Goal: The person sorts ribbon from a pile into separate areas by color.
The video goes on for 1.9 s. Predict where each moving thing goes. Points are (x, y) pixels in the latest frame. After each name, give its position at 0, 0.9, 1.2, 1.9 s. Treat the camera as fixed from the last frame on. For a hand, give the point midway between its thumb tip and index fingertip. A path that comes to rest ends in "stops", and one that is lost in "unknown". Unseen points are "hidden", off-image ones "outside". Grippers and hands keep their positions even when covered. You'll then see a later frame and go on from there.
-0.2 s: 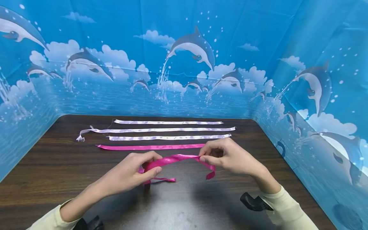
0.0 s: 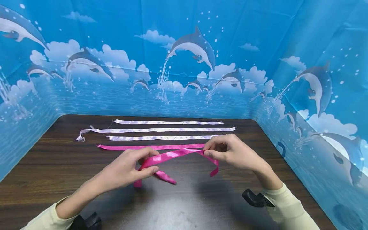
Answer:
pink satin ribbon: (167, 157) (169, 131) (167, 132) hidden
left hand: (154, 164) (121, 131) (111, 131) unknown
right hand: (201, 155) (218, 138) (219, 139) unknown

